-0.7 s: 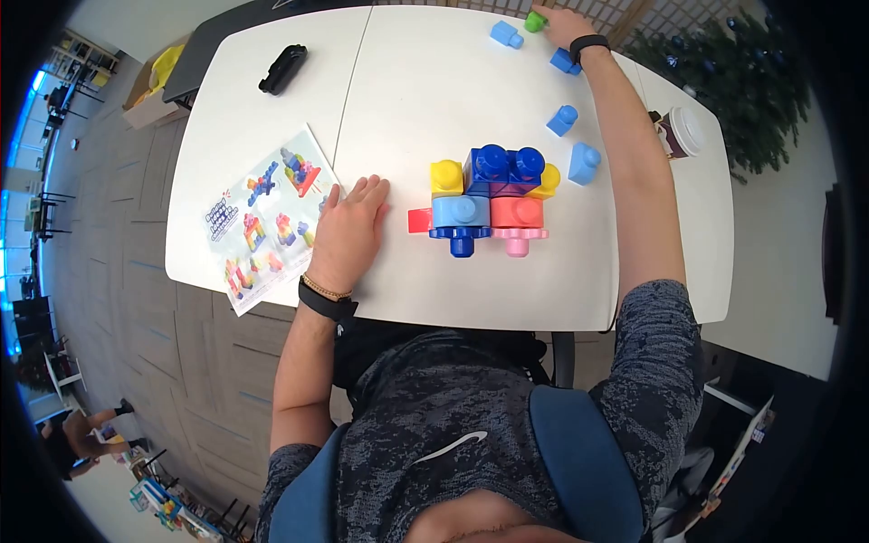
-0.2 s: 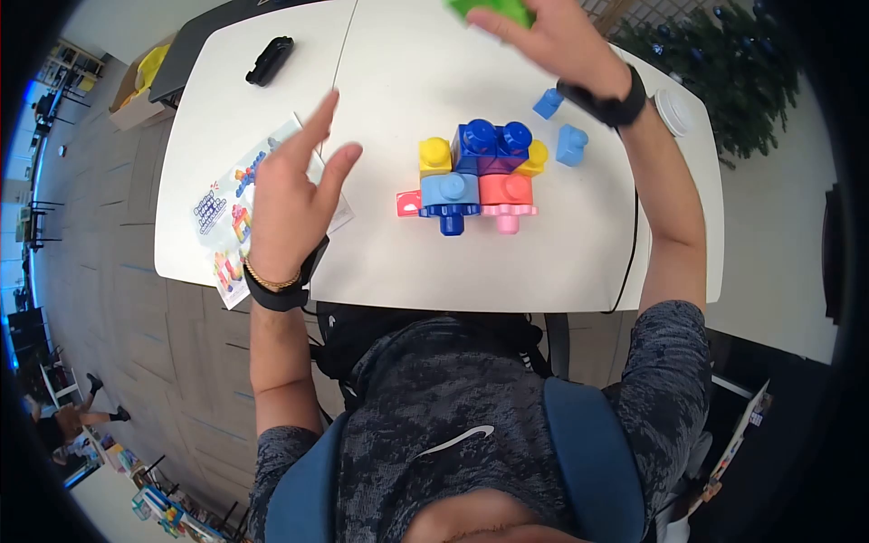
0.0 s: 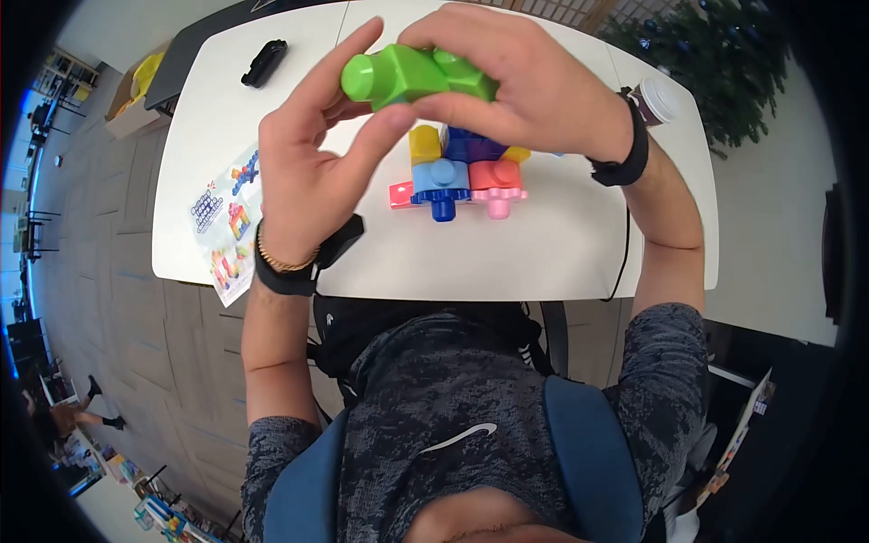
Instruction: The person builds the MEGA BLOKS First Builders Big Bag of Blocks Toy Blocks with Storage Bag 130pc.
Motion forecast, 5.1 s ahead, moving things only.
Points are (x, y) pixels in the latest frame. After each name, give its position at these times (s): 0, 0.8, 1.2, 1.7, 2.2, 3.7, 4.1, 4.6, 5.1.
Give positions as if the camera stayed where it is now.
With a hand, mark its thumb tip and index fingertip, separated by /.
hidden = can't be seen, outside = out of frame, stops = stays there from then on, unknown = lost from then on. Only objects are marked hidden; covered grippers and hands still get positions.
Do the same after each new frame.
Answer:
green single-stud block: (391, 76) (428, 124) stops
green single-stud block: (464, 76) (547, 127) (528, 132) stops
medium blue single-stud block: (536, 43) (536, 43) (536, 43) (536, 43) (536, 43) (536, 43) (529, 29) (418, 78) (466, 75)
medium blue single-stud block: (535, 92) (535, 92) (535, 92) (535, 92) (535, 92) (552, 61) (550, 56) (484, 77) (520, 92)
left hand: (394, 103)/(368, 32) (445, 147)/(431, 105) (444, 154)/(435, 108) (377, 200)/(376, 165) (384, 212)/(379, 179) (386, 213)/(377, 180) (381, 209)/(374, 182) (420, 118)/(411, 37) (457, 98)/(433, 65)
right hand: (422, 104)/(400, 52) (529, 154)/(534, 104) (506, 163)/(504, 108) (557, 99)/(558, 75) (538, 94)/(557, 75) (534, 34)/(544, 22) (524, 36)/(536, 20) (445, 92)/(448, 39) (500, 120)/(502, 48)

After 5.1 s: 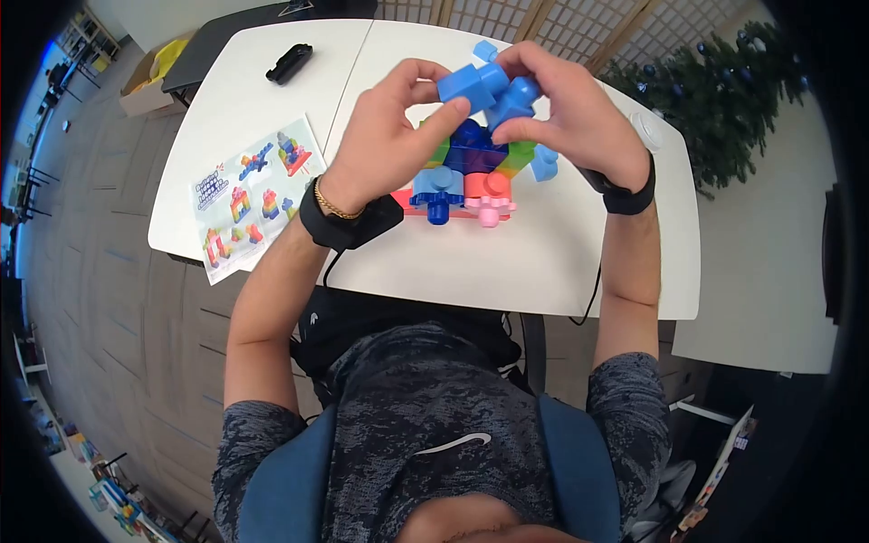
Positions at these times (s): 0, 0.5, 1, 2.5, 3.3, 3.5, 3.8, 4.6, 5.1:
medium blue single-stud block: (471, 86) (473, 120) (465, 134) stops
medium blue single-stud block: (513, 102) (504, 125) (499, 141) stops
light blue single-stud block: (485, 52) (485, 52) (485, 52) (485, 52) (500, 33) (567, 6) (513, 80) (525, 78) (525, 78)
left hand: (462, 105)/(445, 78) (468, 146)/(454, 113) (403, 184)/(388, 140) (403, 248)/(383, 191) (402, 244)/(383, 192) (402, 244)/(383, 193) (404, 244)/(385, 195) (502, 381)/(513, 376) (549, 425)/(562, 416)
right hand: (496, 127)/(503, 68) (485, 151)/(483, 95) (542, 145)/(561, 125) (509, 35)/(503, 12) (508, 36)/(506, 21) (584, 9)/outside (536, 83)/(523, 55) (510, 140)/(505, 128) (507, 147)/(504, 134)

